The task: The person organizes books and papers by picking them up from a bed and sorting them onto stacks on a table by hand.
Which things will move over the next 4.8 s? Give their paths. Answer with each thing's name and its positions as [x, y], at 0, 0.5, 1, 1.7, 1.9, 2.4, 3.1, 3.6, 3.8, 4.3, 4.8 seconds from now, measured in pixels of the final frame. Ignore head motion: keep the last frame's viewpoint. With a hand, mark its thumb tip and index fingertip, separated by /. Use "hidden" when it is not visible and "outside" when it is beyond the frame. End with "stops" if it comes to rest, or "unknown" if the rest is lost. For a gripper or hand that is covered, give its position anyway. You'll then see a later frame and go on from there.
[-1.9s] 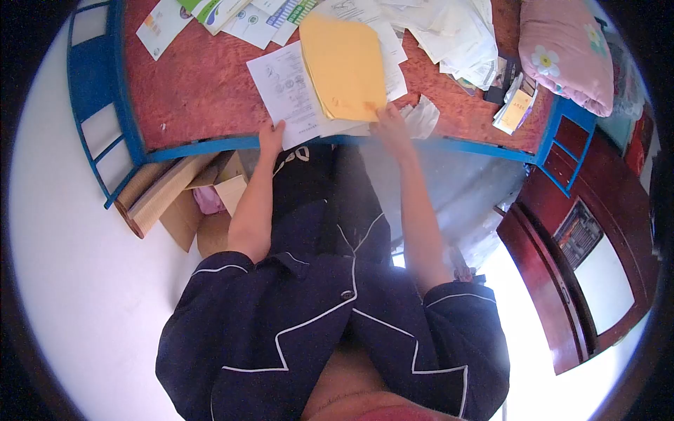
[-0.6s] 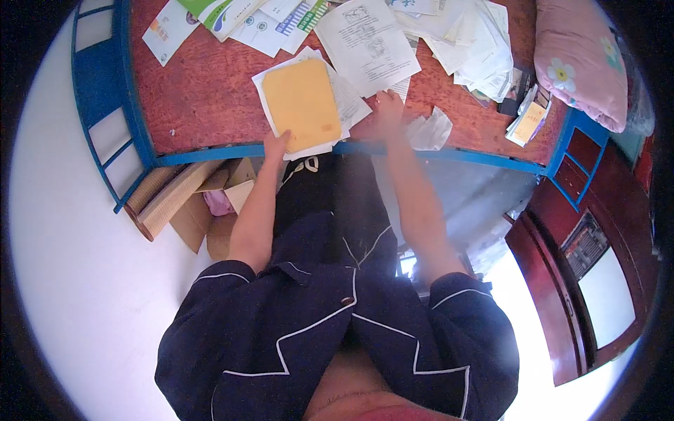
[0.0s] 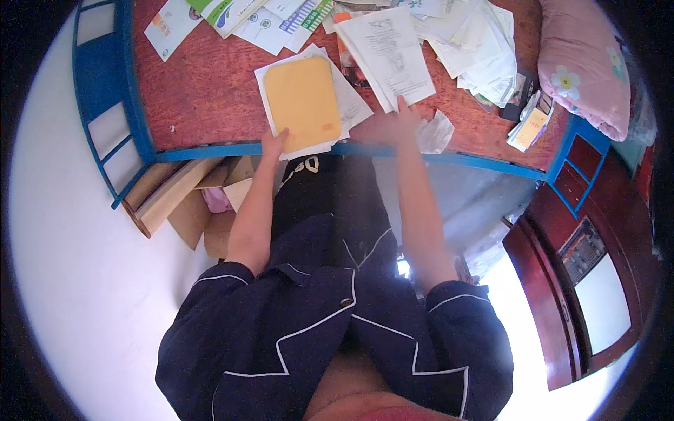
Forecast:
stack of white papers: [311, 102] [304, 100] [309, 111] [341, 94] [336, 85] [334, 82] [321, 89] [307, 108] [308, 113] [310, 146] [416, 225]
yellow paper envelope: [302, 103] [281, 100] hidden hidden hidden hidden hidden hidden hidden hidden hidden
printed sheets with diagrams: [386, 58] [327, 103] hidden hidden hidden hidden hidden hidden hidden hidden hidden
orange book: [350, 55] [350, 55] [350, 55] [350, 55] [350, 55] [381, 34] [371, 40] [344, 74] stops
left hand: [287, 130]/[285, 126] [287, 119]/[291, 121] [291, 139]/[289, 133] [314, 111]/[311, 107] [309, 103]/[304, 100] [310, 102]/[304, 103] [296, 112]/[291, 112] [298, 126]/[296, 123] [294, 129]/[292, 129] [278, 169]/[281, 164] [389, 223]/[389, 214]
right hand: [399, 96]/[398, 93] [328, 142]/[330, 142] [329, 152]/[332, 154] [373, 137]/[377, 135] [389, 124]/[398, 123] [390, 72]/[396, 71] [383, 68]/[391, 72] [345, 116]/[350, 103] [340, 135]/[347, 127] [350, 173]/[347, 167] [406, 255]/[406, 247]

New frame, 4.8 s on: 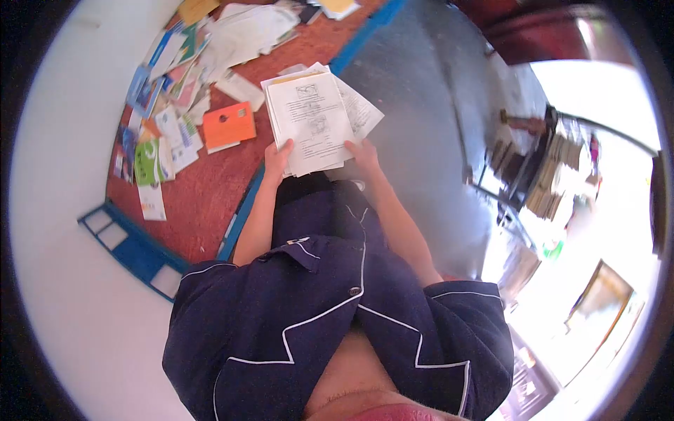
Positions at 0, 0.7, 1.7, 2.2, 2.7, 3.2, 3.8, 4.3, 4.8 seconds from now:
stack of white papers: [314, 120] [466, 178] [517, 242] [530, 267] [555, 256] [569, 232] [566, 211] stops
left hand: [291, 140]/[293, 139] [449, 179]/[445, 178] [526, 213]/[522, 213] [534, 247]/[535, 245] [558, 243]/[558, 241] [570, 226]/[569, 223] [565, 211]/[566, 203] [565, 213]/[565, 208] [566, 215]/[567, 210]
right hand: [346, 143]/[349, 140] [451, 204]/[452, 205] [507, 264]/[508, 261] [522, 285]/[522, 282] [547, 273]/[547, 271] [563, 247]/[562, 245] [564, 221]/[563, 218] [569, 211]/[571, 207] [572, 204]/[572, 203]

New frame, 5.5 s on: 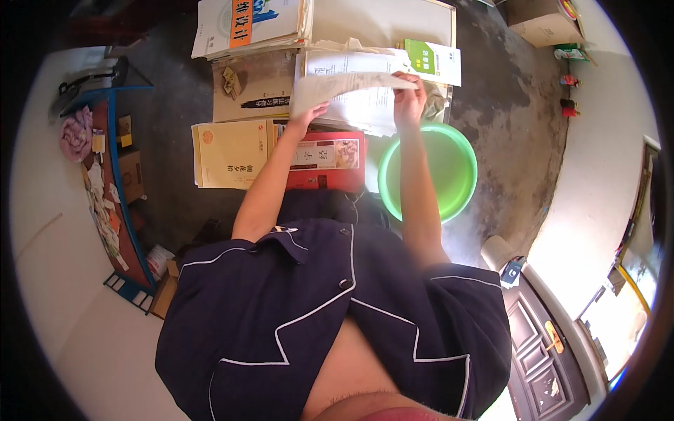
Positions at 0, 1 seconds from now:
left hand: [313, 94]/[321, 93] [309, 122]/[304, 109]
right hand: [402, 82]/[404, 79] [370, 116]/[365, 110]

